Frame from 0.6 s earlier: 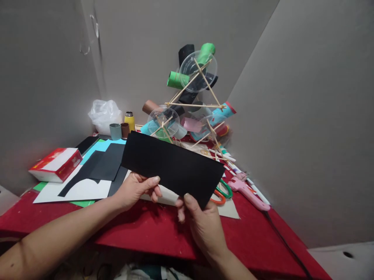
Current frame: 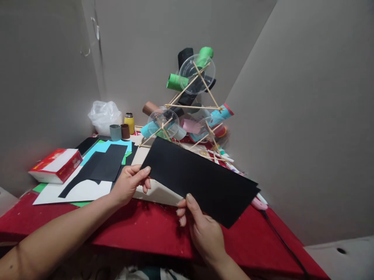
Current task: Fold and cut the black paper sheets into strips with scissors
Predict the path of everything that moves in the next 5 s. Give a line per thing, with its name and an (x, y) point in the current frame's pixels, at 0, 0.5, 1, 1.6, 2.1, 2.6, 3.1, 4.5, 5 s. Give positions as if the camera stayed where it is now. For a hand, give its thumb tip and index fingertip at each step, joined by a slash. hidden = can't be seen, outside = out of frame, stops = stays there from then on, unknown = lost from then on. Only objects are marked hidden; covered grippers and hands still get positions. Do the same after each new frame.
folded black paper sheet: (198, 180) (178, 211) (162, 198) (161, 193) (162, 194) (161, 197) (160, 193) (162, 207) (159, 195)
left hand: (151, 168)/(149, 184) (154, 168)/(164, 176) (156, 174)/(162, 182) (159, 173)/(162, 179) (160, 173)/(164, 179) (161, 173)/(165, 178) (158, 171)/(161, 177) (165, 178)/(168, 182) (158, 171)/(161, 173)
right hand: (188, 194)/(177, 206) (191, 220)/(197, 240) (185, 180)/(183, 208) (182, 177)/(182, 199) (184, 172)/(182, 190) (184, 168)/(185, 187) (175, 175)/(179, 194) (180, 170)/(177, 182) (186, 169)/(178, 192)

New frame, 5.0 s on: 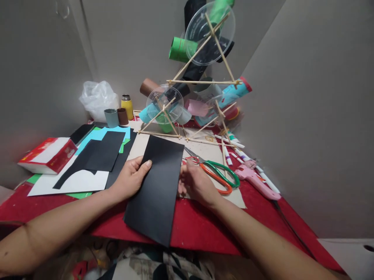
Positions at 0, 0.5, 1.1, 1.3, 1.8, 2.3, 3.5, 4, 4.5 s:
folded black paper sheet: (156, 188) (154, 184) (153, 183) (152, 185) (158, 198) (159, 201) (154, 181) (157, 187) (159, 201)
left hand: (155, 162)/(159, 164) (151, 161)/(155, 161) (151, 160)/(155, 160) (150, 160)/(154, 161) (160, 169)/(163, 170) (162, 171)/(166, 173) (152, 160)/(157, 159) (156, 164)/(160, 164) (160, 171)/(165, 172)
right hand: (187, 158)/(178, 184) (167, 181)/(175, 205) (165, 188)/(172, 209) (165, 186)/(172, 211) (182, 160)/(182, 183) (194, 154)/(189, 174) (166, 176)/(172, 196) (174, 168)/(179, 186) (185, 157)/(192, 175)

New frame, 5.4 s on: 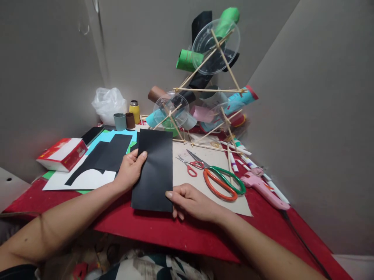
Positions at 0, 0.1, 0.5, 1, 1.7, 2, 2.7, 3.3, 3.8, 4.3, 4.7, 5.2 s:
folded black paper sheet: (154, 170) (154, 173) (161, 189) (165, 171) (163, 162) (166, 166) (162, 165) (157, 162) (164, 190) (172, 181) (169, 177) (154, 158)
left hand: (149, 153)/(152, 153) (150, 154)/(153, 155) (162, 165)/(166, 167) (162, 160)/(163, 160) (159, 154)/(160, 150) (163, 158)/(164, 154) (156, 153)/(157, 152) (150, 149)/(151, 149) (166, 171)/(168, 171) (166, 179)/(165, 180) (164, 175)/(164, 175) (152, 158)/(155, 154)
right hand: (165, 191)/(175, 211) (169, 183)/(175, 202) (180, 169)/(183, 193) (175, 178)/(181, 198) (174, 181)/(181, 209) (173, 181)/(181, 204) (170, 196)/(180, 211) (171, 205)/(180, 213) (183, 168)/(185, 182) (195, 160)/(193, 171) (219, 149)/(202, 163) (224, 183)/(225, 181)

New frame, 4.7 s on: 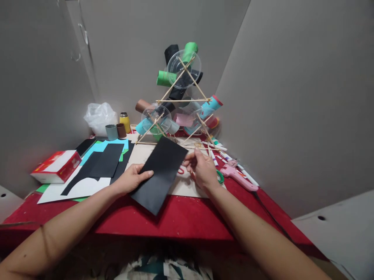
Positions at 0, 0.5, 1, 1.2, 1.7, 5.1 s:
folded black paper sheet: (160, 175) (146, 161) (141, 156) (137, 153) (127, 145) (154, 165)
small red-handled scissors: (182, 169) (182, 169) (176, 166) (176, 165) (164, 168) (173, 167)
left hand: (154, 173)/(155, 174) (144, 160)/(146, 157) (139, 156)/(140, 156) (135, 153)/(136, 154) (125, 148)/(129, 150) (139, 155)/(146, 159)
right hand: (196, 146)/(185, 160) (206, 176)/(207, 175) (181, 168)/(184, 168) (182, 169)/(185, 169) (164, 173)/(169, 179) (167, 172)/(173, 180)

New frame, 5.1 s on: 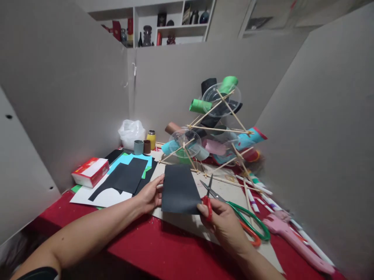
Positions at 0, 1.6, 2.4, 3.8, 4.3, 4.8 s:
folded black paper sheet: (181, 190) (174, 190) (176, 193) (186, 211) (190, 205) (195, 198)
small red-handled scissors: (207, 202) (208, 204) (212, 205) (209, 196) (209, 192) (220, 191)
left hand: (166, 175)/(171, 181) (173, 186)/(176, 189) (173, 189)/(178, 196) (183, 174)/(182, 181) (181, 163)/(180, 171) (195, 192)/(195, 198)
right hand: (196, 204)/(202, 215) (200, 201)/(205, 222) (205, 202)/(205, 221) (201, 198)/(200, 208) (202, 192)/(205, 204) (212, 188)/(212, 200)

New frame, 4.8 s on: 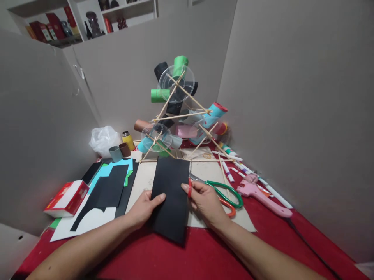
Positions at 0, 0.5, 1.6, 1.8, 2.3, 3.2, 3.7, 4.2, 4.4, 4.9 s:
folded black paper sheet: (169, 199) (139, 175) (141, 181) stops
small red-handled scissors: (190, 184) (179, 213) (174, 220) (173, 218) (172, 217) (172, 214) (173, 211) stops
left hand: (166, 195)/(171, 198) (135, 176)/(138, 176) (137, 180)/(142, 180) (137, 180)/(141, 179) (137, 180)/(141, 179) (137, 180)/(142, 179) (137, 180)/(142, 178) (135, 181)/(140, 177) (135, 180)/(140, 178) (137, 182)/(142, 180)
right hand: (181, 185)/(186, 194) (176, 218)/(180, 232) (174, 216)/(176, 246) (174, 216)/(175, 245) (174, 216)/(176, 245) (173, 212)/(176, 240) (175, 207)/(175, 234) (175, 207)/(181, 234) (173, 209)/(181, 234) (176, 207)/(181, 235)

